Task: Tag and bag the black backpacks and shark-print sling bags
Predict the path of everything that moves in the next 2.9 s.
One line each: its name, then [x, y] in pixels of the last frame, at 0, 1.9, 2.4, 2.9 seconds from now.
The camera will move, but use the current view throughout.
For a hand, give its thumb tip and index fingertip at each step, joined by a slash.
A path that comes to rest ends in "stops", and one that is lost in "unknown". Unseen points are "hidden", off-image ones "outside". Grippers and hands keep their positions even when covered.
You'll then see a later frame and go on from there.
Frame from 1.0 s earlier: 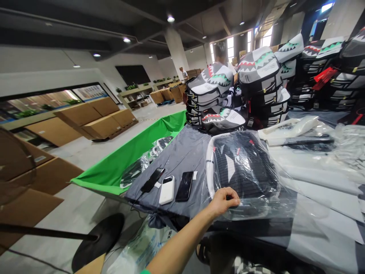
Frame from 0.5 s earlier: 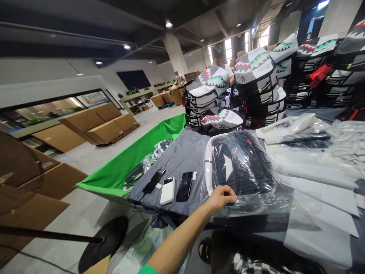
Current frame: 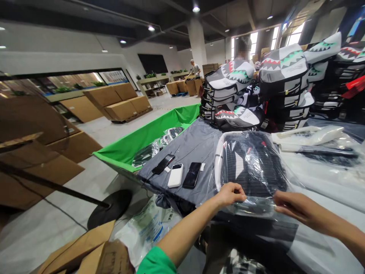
left hand: [246, 199]/[243, 198] [222, 193]/[222, 194] stops

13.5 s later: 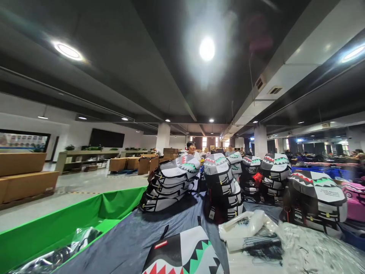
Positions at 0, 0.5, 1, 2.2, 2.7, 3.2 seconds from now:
black and white shark-print backpack: [184, 260] outside outside outside outside outside

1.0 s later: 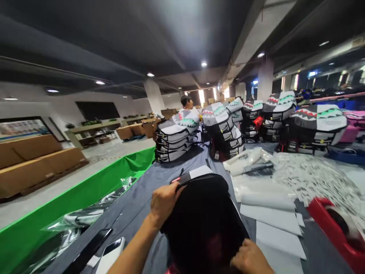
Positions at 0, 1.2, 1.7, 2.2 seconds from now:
black and white shark-print backpack: [204, 221] [204, 195] [202, 196] [204, 227]
left hand: [185, 189]/[179, 193] [199, 206]/[192, 211] [196, 209]/[189, 215] [198, 185]/[188, 189]

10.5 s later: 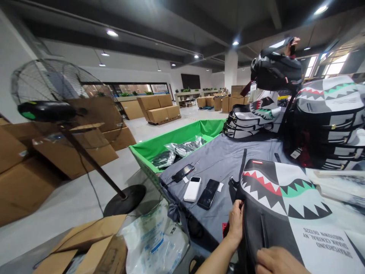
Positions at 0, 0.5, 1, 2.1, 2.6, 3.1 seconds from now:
black and white shark-print backpack: [288, 221] [282, 221] [286, 213] [277, 215] [283, 214] [286, 218]
left hand: [243, 205]/[246, 206] [244, 268]/[236, 270] outside outside outside outside
right hand: [256, 257]/[258, 267] [242, 195]/[240, 201] unknown

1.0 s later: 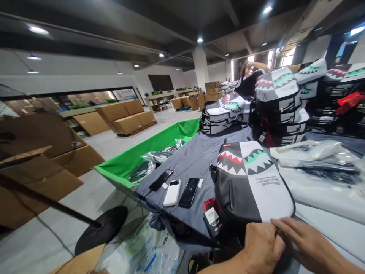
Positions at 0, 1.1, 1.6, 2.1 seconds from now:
left hand: [279, 234]/[280, 242] [283, 264]/[278, 256] [292, 235]/[294, 245] [277, 255]/[274, 252]

